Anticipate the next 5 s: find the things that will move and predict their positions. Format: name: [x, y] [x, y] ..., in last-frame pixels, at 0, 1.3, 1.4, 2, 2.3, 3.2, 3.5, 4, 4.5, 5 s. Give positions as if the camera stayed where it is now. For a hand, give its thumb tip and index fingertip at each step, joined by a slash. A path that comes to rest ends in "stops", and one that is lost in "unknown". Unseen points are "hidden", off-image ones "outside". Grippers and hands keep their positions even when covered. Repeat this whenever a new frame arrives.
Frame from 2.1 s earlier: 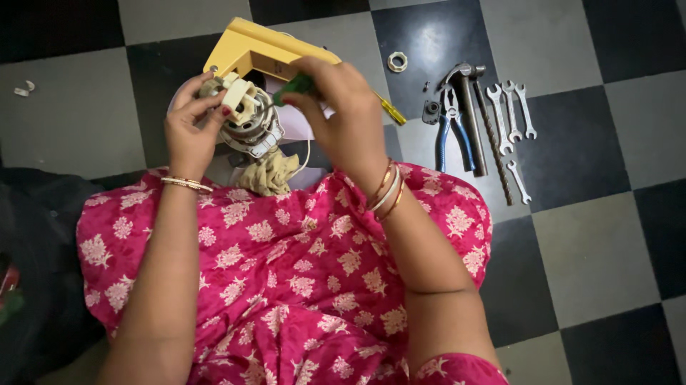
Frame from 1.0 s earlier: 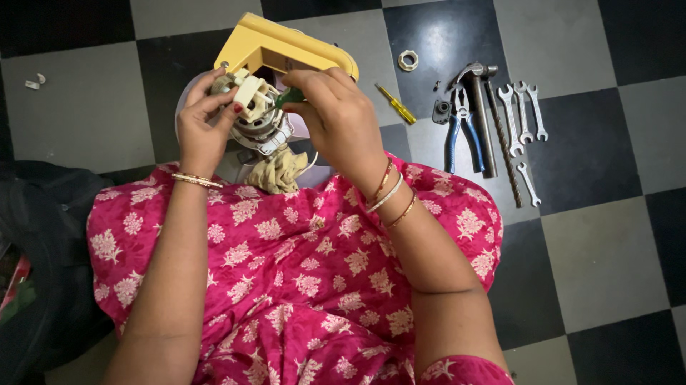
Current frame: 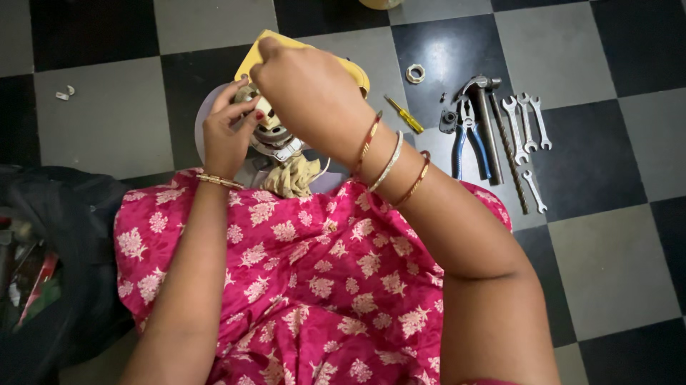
green-handled screwdriver: hidden hidden hidden [274, 91] [274, 91] [274, 91] [279, 96] [277, 87] [266, 73] [258, 72]
left hand: [260, 114]/[258, 99] [260, 113]/[259, 96] [260, 112]/[260, 97] [260, 112]/[260, 97] [260, 113]/[260, 97] [260, 112]/[260, 98] [259, 113]/[259, 98] [261, 111]/[260, 98] [273, 124]/[274, 109] [266, 95]/[263, 87]
right hand: [279, 94]/[267, 81] [262, 78]/[285, 69] [269, 80]/[269, 64] [268, 72]/[259, 43] [263, 75]/[274, 65] [274, 72]/[260, 65] [268, 73]/[253, 47] [281, 69]/[252, 50] [258, 81]/[259, 55] [264, 80]/[246, 50]

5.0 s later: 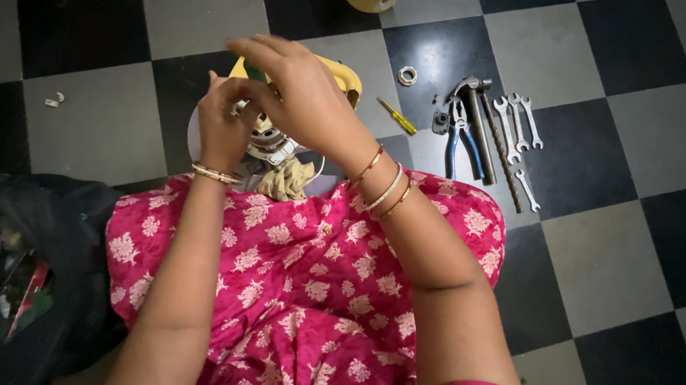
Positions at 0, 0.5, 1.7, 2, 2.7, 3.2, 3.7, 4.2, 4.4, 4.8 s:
green-handled screwdriver: [255, 75] [255, 92] hidden hidden hidden hidden hidden [356, 110] [348, 119] [317, 139]
fan motor assembly with yellow base and lilac blades: [269, 125] [270, 130] [263, 130] [263, 139] [265, 129] [259, 137] [267, 122] [271, 121] stops
left hand: [263, 99]/[260, 90] [267, 108]/[234, 58] [260, 116]/[249, 74] [240, 124]/[246, 104] [245, 121]/[253, 105] [243, 121]/[253, 105] [254, 126]/[255, 101] [259, 117]/[251, 94] stops
right hand: [261, 84]/[242, 54] [246, 92]/[234, 73] [266, 92]/[265, 84] [252, 108]/[239, 98] [281, 127]/[287, 118] [269, 122]/[270, 116] [297, 101]/[308, 97] [361, 127]/[358, 115] [354, 133]/[351, 122] [327, 155]/[318, 135]

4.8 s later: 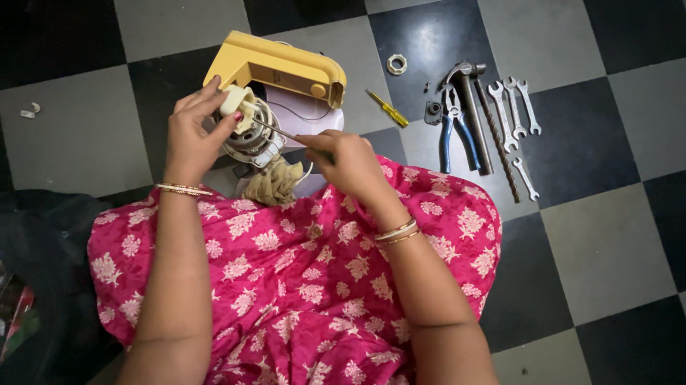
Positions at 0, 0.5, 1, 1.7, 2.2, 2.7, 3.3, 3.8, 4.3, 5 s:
green-handled screwdriver: [298, 140] [295, 141] [298, 144] [295, 141] [294, 161] [316, 159] [337, 93] [281, 118] [252, 121] [251, 115]
left hand: [236, 118]/[228, 92] [237, 121]/[228, 94] [241, 126]/[231, 101] [250, 120]/[228, 102] [247, 124]/[222, 104] [242, 123]/[221, 100] [207, 127]/[227, 90] [205, 126]/[205, 86] [210, 130]/[198, 84] [221, 115]/[212, 93]
right hand: [309, 156]/[298, 136] [305, 157]/[295, 141] [311, 157]/[300, 146] [311, 159]/[297, 148] [315, 176]/[297, 162] [317, 166]/[308, 150] [337, 111]/[334, 93] [282, 130]/[285, 121] [257, 130]/[262, 125] [259, 132]/[261, 118]

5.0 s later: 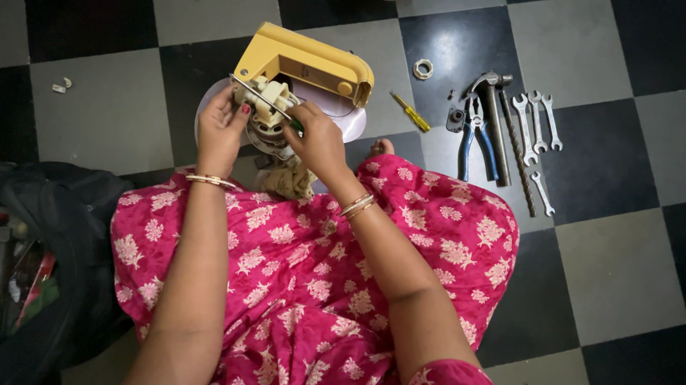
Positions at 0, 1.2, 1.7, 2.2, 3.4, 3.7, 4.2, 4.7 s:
green-handled screwdriver: [279, 110] [276, 114] [271, 105] [273, 112] [289, 121] [295, 107] [333, 94] [358, 102]
fan motor assembly with yellow base and lilac blades: [273, 117] [274, 118] [275, 116] [273, 114] [275, 112] [277, 111] [292, 101] [289, 115]
left hand: [248, 108]/[241, 85] [270, 123]/[243, 74] [264, 121]/[275, 80] [260, 124]/[273, 81] [229, 123]/[216, 92] [260, 142]/[239, 108] [314, 155]/[275, 121] [332, 170]/[335, 151]
right hand: [285, 127]/[288, 114] [284, 129]/[286, 116] [285, 125]/[285, 114] [279, 123]/[282, 113] [262, 147]/[294, 120] [274, 135]/[298, 116] [314, 118]/[323, 93] [338, 96]/[336, 90]

